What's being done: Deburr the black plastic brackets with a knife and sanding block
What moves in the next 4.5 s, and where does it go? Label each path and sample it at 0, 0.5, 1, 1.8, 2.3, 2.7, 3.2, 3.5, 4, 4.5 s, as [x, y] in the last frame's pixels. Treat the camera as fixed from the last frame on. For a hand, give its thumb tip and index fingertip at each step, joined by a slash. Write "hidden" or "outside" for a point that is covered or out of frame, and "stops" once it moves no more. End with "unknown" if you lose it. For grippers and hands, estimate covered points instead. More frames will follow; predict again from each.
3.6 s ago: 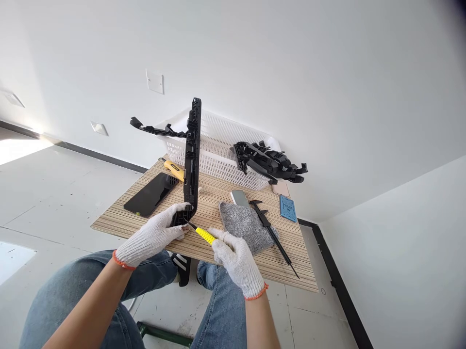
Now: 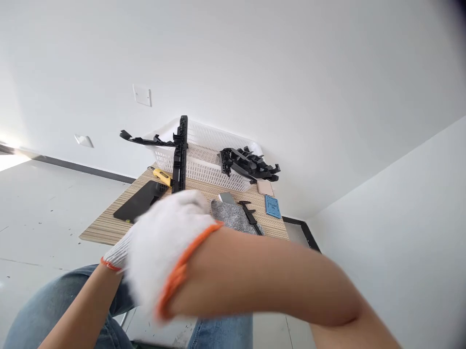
yellow and black utility knife: hidden hidden [199, 225] [207, 220] [211, 219] [211, 221] [198, 235] [198, 234] [204, 226] [208, 224]

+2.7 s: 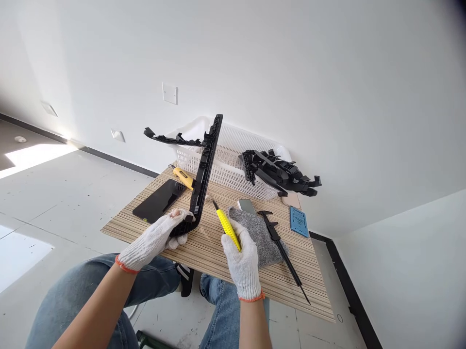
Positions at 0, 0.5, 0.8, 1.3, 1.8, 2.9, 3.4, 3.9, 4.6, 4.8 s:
long curved black plastic bracket: [202, 178] [202, 177] [201, 177] [199, 176] [198, 178] [191, 177] [204, 181] [195, 177] stops
yellow and black utility knife: [226, 225] [212, 238] [212, 237] [219, 230] [223, 228] [224, 225] [219, 233] [220, 230] [214, 237] [216, 236]
left hand: [187, 211]/[184, 229] [190, 211]/[184, 225] [189, 211]/[184, 226] [190, 212]/[185, 226] [185, 207]/[183, 226] [193, 225]/[186, 228] [187, 211]/[188, 223] stops
right hand: [224, 234]/[225, 220] [211, 248]/[210, 236] [210, 246]/[209, 235] [218, 241]/[215, 231] [221, 237]/[218, 228] [222, 234]/[218, 229] [218, 245]/[213, 242] [217, 239]/[215, 237] stops

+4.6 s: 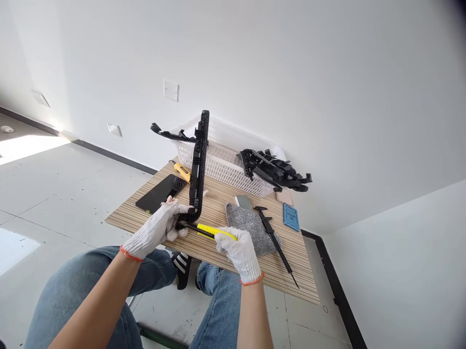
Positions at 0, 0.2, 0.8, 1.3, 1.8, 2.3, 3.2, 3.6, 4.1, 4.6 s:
long curved black plastic bracket: [198, 173] [198, 173] [199, 173] [200, 177] [203, 179] [203, 178] [203, 177] [202, 178] [202, 184] [202, 182]
yellow and black utility knife: [211, 232] [213, 230] [215, 229] [225, 216] [217, 231] [219, 227] [220, 230] [225, 223] [226, 223] [221, 225]
left hand: [185, 201]/[188, 217] [187, 202]/[188, 220] [190, 206]/[187, 222] [195, 212]/[184, 222] [182, 204]/[186, 220] [184, 208]/[187, 220] [182, 204]/[184, 216] [196, 217]/[183, 219] [190, 206]/[182, 222] [194, 215]/[190, 220]
right hand: [215, 230]/[213, 231] [215, 230]/[213, 230] [215, 233]/[214, 231] [230, 221]/[227, 224] [221, 229]/[219, 229] [218, 235]/[216, 231] [219, 235]/[217, 232] [229, 227]/[224, 227] [231, 229]/[224, 227] [224, 228]/[221, 227]

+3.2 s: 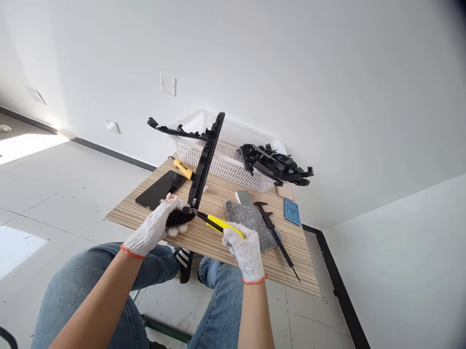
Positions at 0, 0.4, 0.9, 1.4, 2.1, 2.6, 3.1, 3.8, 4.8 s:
long curved black plastic bracket: [202, 173] [201, 173] [201, 180] [201, 177] [201, 177] [201, 178] [189, 192] [192, 187] [189, 195]
yellow and black utility knife: [220, 225] [225, 218] [226, 218] [221, 220] [216, 224] [225, 217] [219, 220] [230, 215] [229, 216]
left hand: [182, 200]/[183, 212] [196, 213]/[183, 215] [189, 202]/[182, 218] [193, 210]/[190, 216] [195, 210]/[188, 216] [195, 209]/[185, 218] [202, 211]/[190, 204] [202, 209]/[194, 203] [201, 206]/[190, 208]
right hand: [219, 230]/[217, 227] [229, 223]/[224, 222] [231, 224]/[224, 223] [224, 223]/[221, 222] [219, 228]/[217, 225] [228, 221]/[224, 222] [222, 223]/[219, 223] [237, 218]/[233, 225] [235, 219]/[232, 227]

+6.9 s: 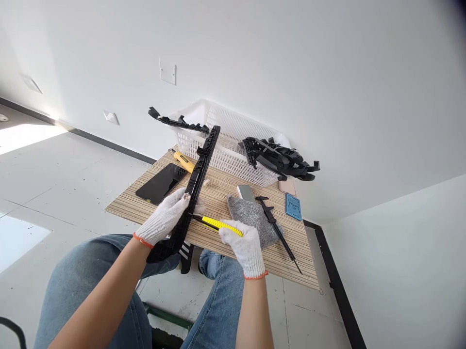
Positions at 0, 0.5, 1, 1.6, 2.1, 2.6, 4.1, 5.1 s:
yellow and black utility knife: [216, 224] [219, 220] [218, 217] [218, 219] [219, 216] [218, 218] [215, 222] [226, 210]
left hand: [199, 196]/[197, 195] [196, 193]/[198, 191] [196, 192]/[201, 180] [192, 192]/[193, 177] [192, 192]/[194, 178] [193, 192]/[195, 177] [195, 191]/[196, 175] [194, 193]/[199, 183]
right hand: [220, 226]/[219, 221] [221, 224]/[219, 220] [221, 222]/[219, 219] [220, 223]/[218, 219] [222, 224]/[220, 217] [219, 225]/[219, 217] [216, 227]/[216, 221] [227, 217]/[225, 214]

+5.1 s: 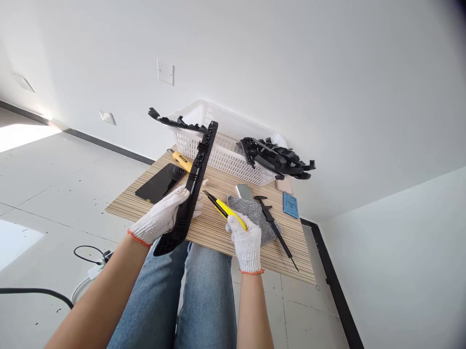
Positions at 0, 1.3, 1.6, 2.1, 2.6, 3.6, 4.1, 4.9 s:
long curved black plastic bracket: [192, 187] [186, 204] [182, 204] [185, 213] [180, 214] [175, 227] [178, 229] [180, 228]
yellow and black utility knife: [225, 209] [225, 209] [225, 211] [224, 211] [223, 211] [225, 210] [211, 226] [214, 222]
left hand: [194, 193]/[198, 183] [201, 202]/[194, 201] [191, 188]/[196, 196] [201, 203]/[195, 199] [194, 192]/[188, 203] [193, 190]/[191, 202] [193, 191]/[193, 203] [192, 189]/[197, 201]
right hand: [226, 216]/[223, 213] [229, 214]/[226, 213] [228, 215]/[224, 213] [228, 215]/[225, 213] [227, 216]/[224, 214] [230, 215]/[226, 214] [217, 224]/[215, 229] [225, 219]/[222, 223]

